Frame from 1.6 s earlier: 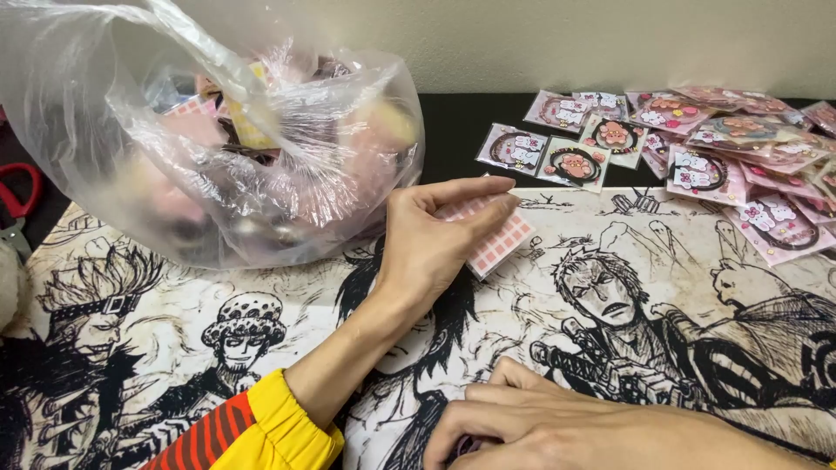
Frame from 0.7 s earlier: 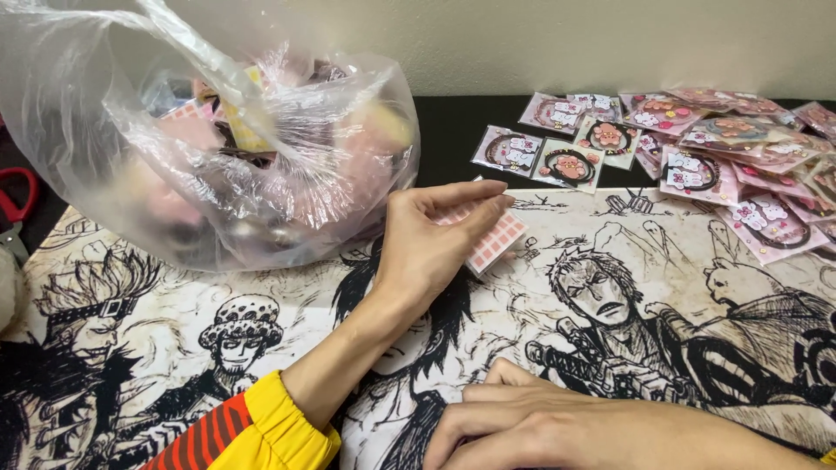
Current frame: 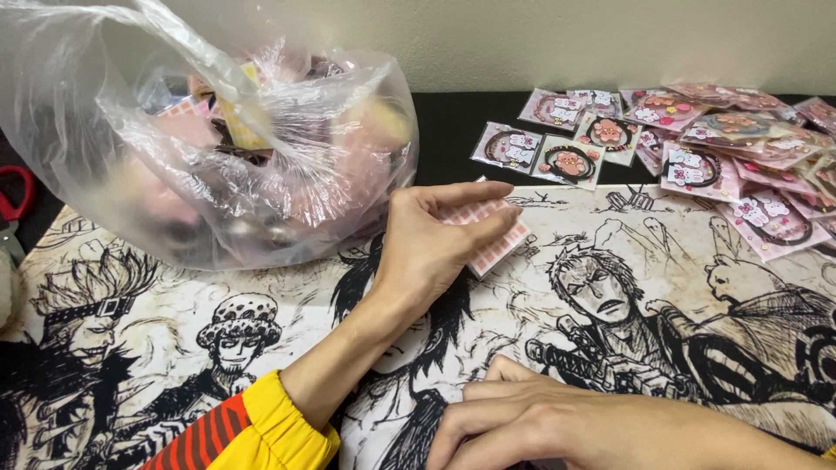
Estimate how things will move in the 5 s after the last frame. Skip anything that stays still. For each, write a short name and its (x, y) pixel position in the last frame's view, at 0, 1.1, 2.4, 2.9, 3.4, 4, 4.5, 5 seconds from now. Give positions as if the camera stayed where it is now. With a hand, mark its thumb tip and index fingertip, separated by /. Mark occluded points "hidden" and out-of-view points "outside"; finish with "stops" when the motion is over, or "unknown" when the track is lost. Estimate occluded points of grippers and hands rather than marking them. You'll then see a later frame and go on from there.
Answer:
pink checkered card packet: (491, 235) (484, 207) (491, 227) (504, 220) (506, 186) (143, 78) hidden hidden
purple hair tie: hidden (514, 214) (518, 203) (535, 209) (538, 178) (183, 99) hidden hidden
clear plastic bag of accessories: (229, 150) (229, 150) (229, 150) (229, 150) (229, 150) (225, 94) (205, 160) (222, 143)
left hand: (516, 217)/(510, 189) (507, 215)/(507, 151) (500, 204)/(497, 145) (520, 202)/(490, 119) unknown
right hand: outside (554, 218)/(534, 208) (553, 221)/(535, 196) (568, 204)/(540, 198) (576, 202)/(560, 179) (219, 142)/(153, 89) (123, 143)/(37, 107) (341, 152)/(263, 72)

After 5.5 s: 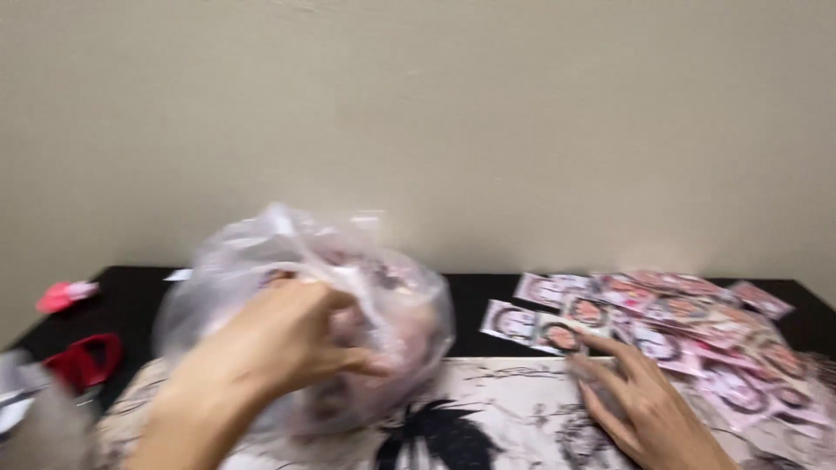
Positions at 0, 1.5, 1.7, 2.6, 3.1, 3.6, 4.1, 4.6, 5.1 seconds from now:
bunny packet with pink checkered back: (660, 346) hidden (608, 414) (516, 376) (526, 389) (520, 390) (514, 390) (509, 385) (509, 386)
clear plastic bag of accessories: (313, 320) (292, 327) stops
left hand: (382, 376)/(346, 342) (530, 314)/(487, 332) (607, 408)/(570, 332) (519, 399)/(499, 351) (528, 403)/(519, 374) (525, 406)/(513, 363) (524, 400)/(509, 354) (519, 398)/(504, 354) (521, 395)/(519, 367)
right hand: (584, 393)/(567, 362) (633, 353)/(643, 334) (619, 378)/(606, 348) outside outside outside outside unknown

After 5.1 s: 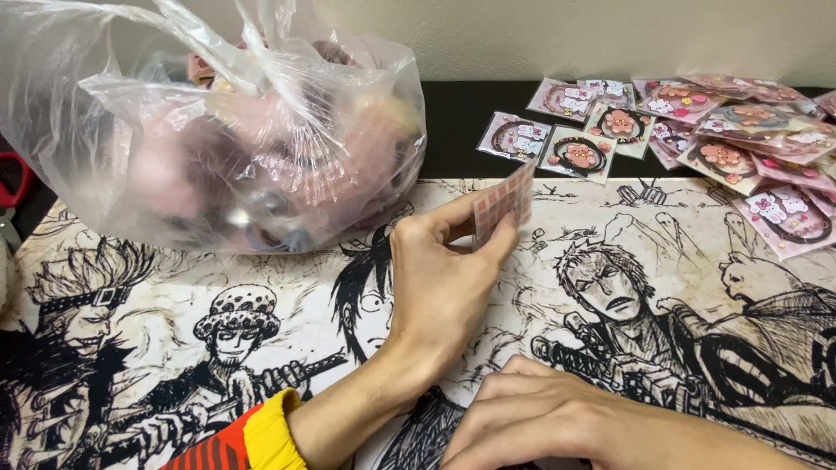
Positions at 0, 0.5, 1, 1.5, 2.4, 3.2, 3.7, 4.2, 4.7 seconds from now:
left hand: (518, 219)/(520, 185) (518, 216)/(517, 177) (512, 214)/(516, 179) (514, 210)/(529, 195) (522, 216)/(521, 188) (522, 223)/(516, 193) (519, 210)/(520, 185) (522, 220)/(521, 184) (533, 229)/(528, 186)
right hand: outside outside outside outside (509, 469)/outside outside outside (485, 465)/(444, 459) (540, 250)/(537, 195)

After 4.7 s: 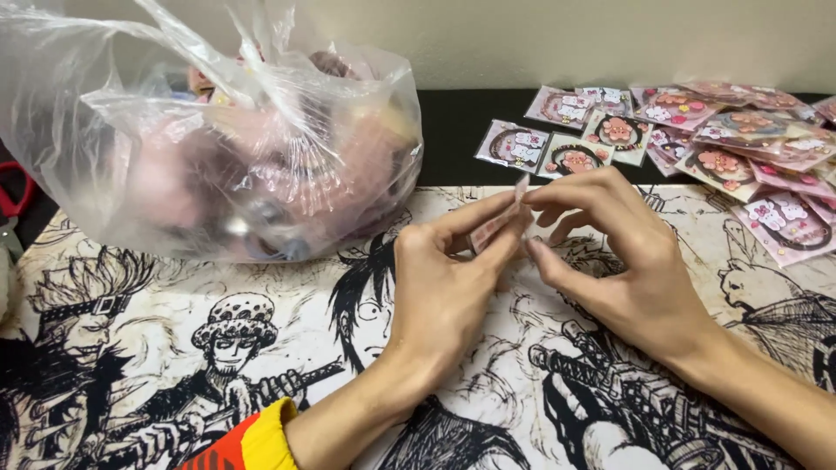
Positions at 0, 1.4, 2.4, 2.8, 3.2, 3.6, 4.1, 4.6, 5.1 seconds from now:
bunny packet with pink checkered back: (499, 219) (510, 226) (478, 217) (488, 222) (499, 225) (504, 221) (505, 217) (554, 206) (537, 203)
left hand: (528, 234)/(524, 191) (520, 219)/(522, 192) (514, 225)/(516, 184) (527, 216)/(530, 192) (528, 218)/(527, 182) (532, 227)/(528, 176) (540, 233)/(532, 176) (543, 229)/(529, 178) (514, 216)/(490, 166)
right hand: (536, 255)/(533, 200) (573, 223)/(558, 201) unknown

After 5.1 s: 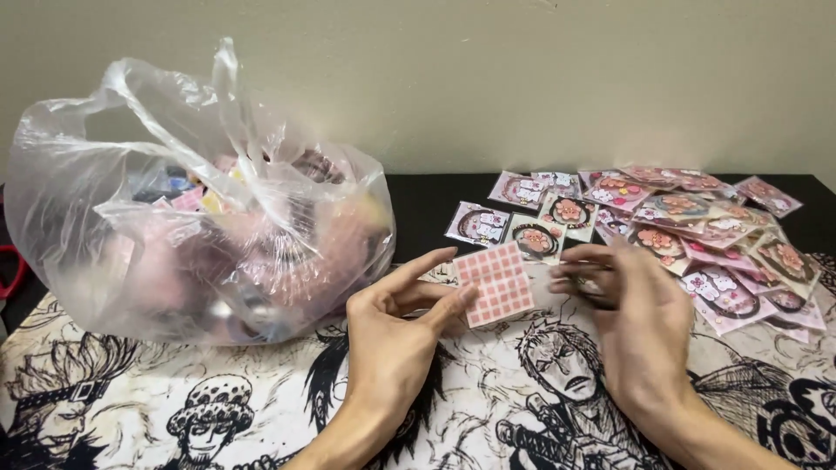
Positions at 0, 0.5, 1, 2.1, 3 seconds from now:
bunny packet with pink checkered back: (494, 283) (501, 290) (472, 331) (480, 334) (373, 195)
black hair tie: hidden hidden hidden (485, 302) (395, 195)
clear plastic bag of accessories: (212, 232) (212, 232) (212, 232) (212, 232) (234, 238)
left hand: (473, 297)/(452, 250) (480, 301)/(457, 248) (486, 303)/(474, 245) (471, 301)/(473, 255) (127, 54)/(145, 27)
right hand: (612, 251)/(578, 257) (533, 289)/(515, 293) (501, 324)/(490, 320) (519, 300)/(521, 290) (436, 208)/(429, 162)

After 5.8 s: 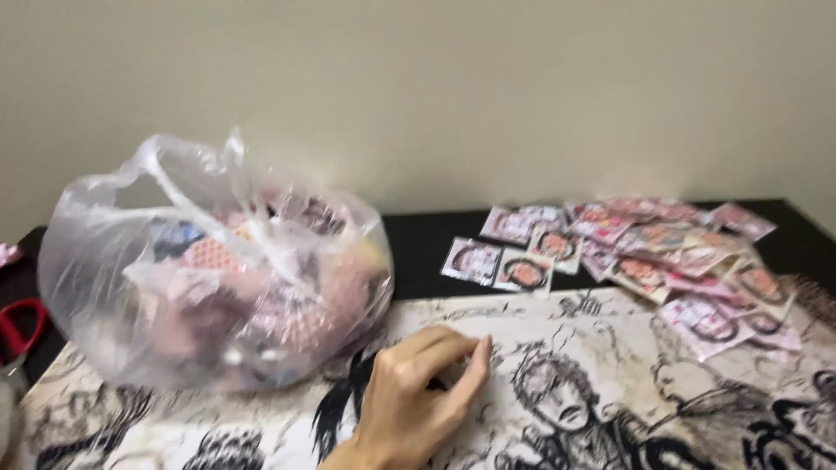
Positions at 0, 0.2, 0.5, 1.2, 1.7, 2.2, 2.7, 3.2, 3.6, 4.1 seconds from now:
pale green packet with orange flower: (524, 272) (524, 272) (516, 274) (496, 305) (478, 332) (476, 346) (484, 351) (482, 337) (482, 340) (468, 316)
left hand: (489, 346)/(485, 358) (494, 349)/(502, 347) unknown
right hand: (722, 274)/(666, 247) (661, 289)/(618, 264) (527, 317)/(521, 271) (507, 397)/(502, 347) (495, 418)/(496, 394) outside outside outside outside (500, 346)/(487, 318)

